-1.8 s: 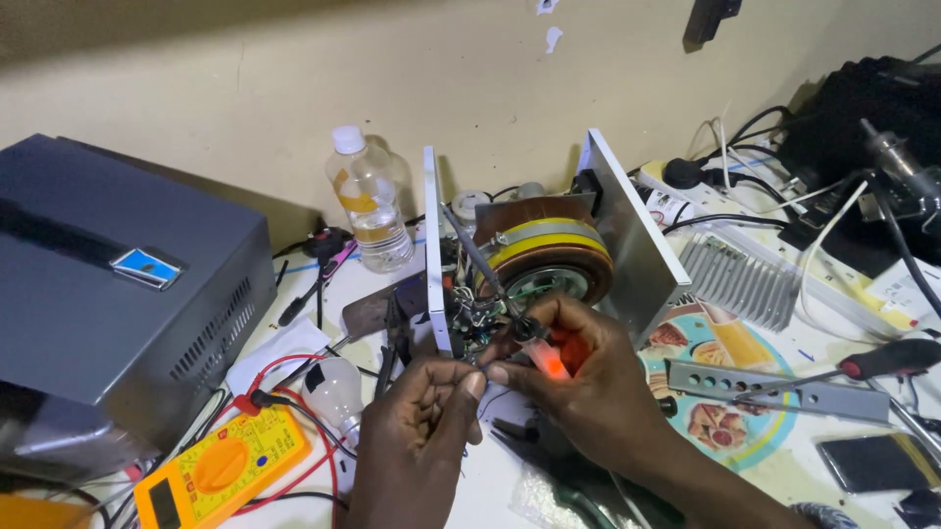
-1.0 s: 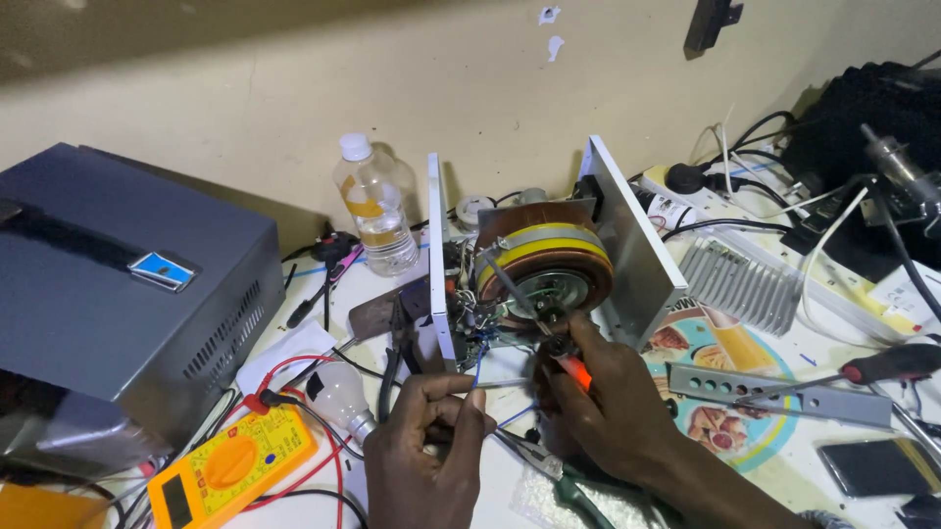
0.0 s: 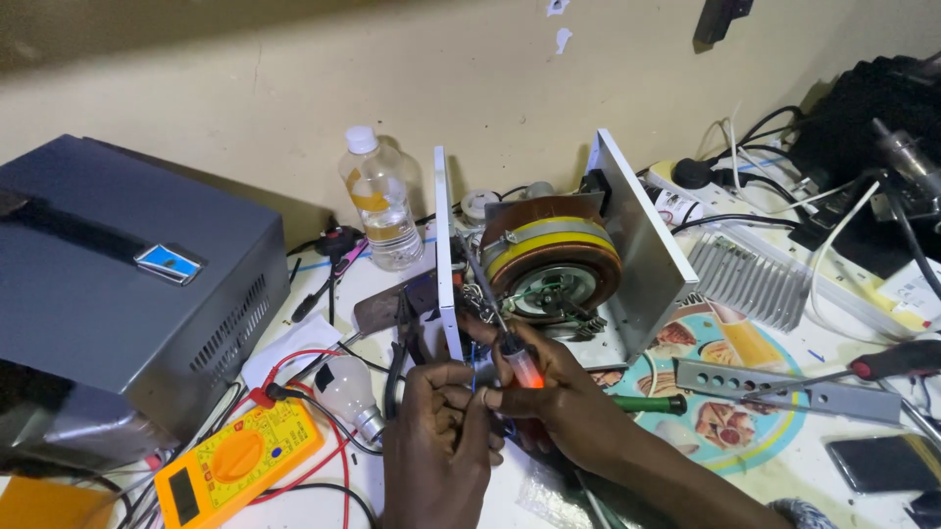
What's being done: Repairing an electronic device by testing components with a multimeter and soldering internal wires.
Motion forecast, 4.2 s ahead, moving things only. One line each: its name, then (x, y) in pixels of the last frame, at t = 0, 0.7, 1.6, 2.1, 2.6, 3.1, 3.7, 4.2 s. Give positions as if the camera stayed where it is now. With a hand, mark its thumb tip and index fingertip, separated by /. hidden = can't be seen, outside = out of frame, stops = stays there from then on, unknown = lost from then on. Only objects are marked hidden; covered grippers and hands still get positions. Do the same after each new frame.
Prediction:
soldering iron with glowing red handle: (519, 360) (554, 376) (540, 347) (609, 352) (618, 339) (641, 337) (667, 357) (621, 377)
thin blue wire: (476, 379) (493, 391) (497, 393) (512, 384) (501, 369) (508, 361) (510, 369) (510, 383)
left hand: (483, 395)/(475, 377) (482, 392)/(471, 363) (498, 415)/(494, 379) (485, 399)/(497, 375) (476, 384)/(493, 377) (491, 379)/(486, 371) (473, 420)/(494, 402) (481, 398)/(481, 391)
right hand: (483, 395)/(464, 322) (522, 368)/(505, 355) (485, 357)/(499, 343) (571, 355)/(574, 333) (628, 369)/(649, 335) (663, 394)/(646, 341) (668, 359)/(682, 351) (612, 390)/(628, 367)

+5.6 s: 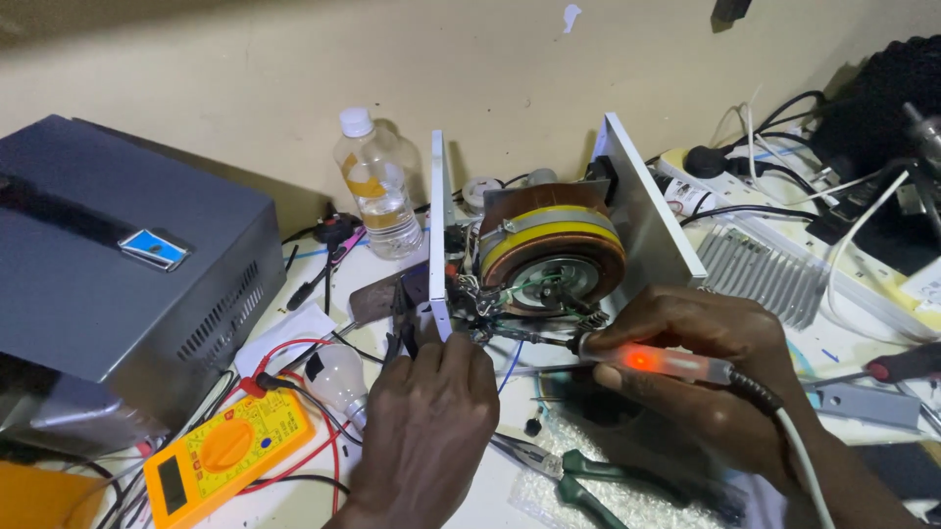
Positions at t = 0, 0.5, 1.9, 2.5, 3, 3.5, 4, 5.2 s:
soldering iron with glowing red handle: (617, 354) (614, 351) (608, 351) (606, 348) (603, 346) (604, 348) (604, 346) (658, 370)
left hand: (456, 381)/(462, 369) (460, 377)/(467, 367) (458, 366)/(467, 371) (457, 361)/(466, 365) (457, 362)/(466, 359) (455, 357)/(464, 366) (454, 361)/(467, 362) (460, 356)/(466, 355)
right hand: (597, 373)/(591, 352) (592, 371)/(584, 350) (588, 371)/(584, 352) (585, 367)/(582, 346) (589, 354)/(592, 337) (583, 358)/(585, 344) (586, 355)/(592, 342) (643, 379)/(650, 366)

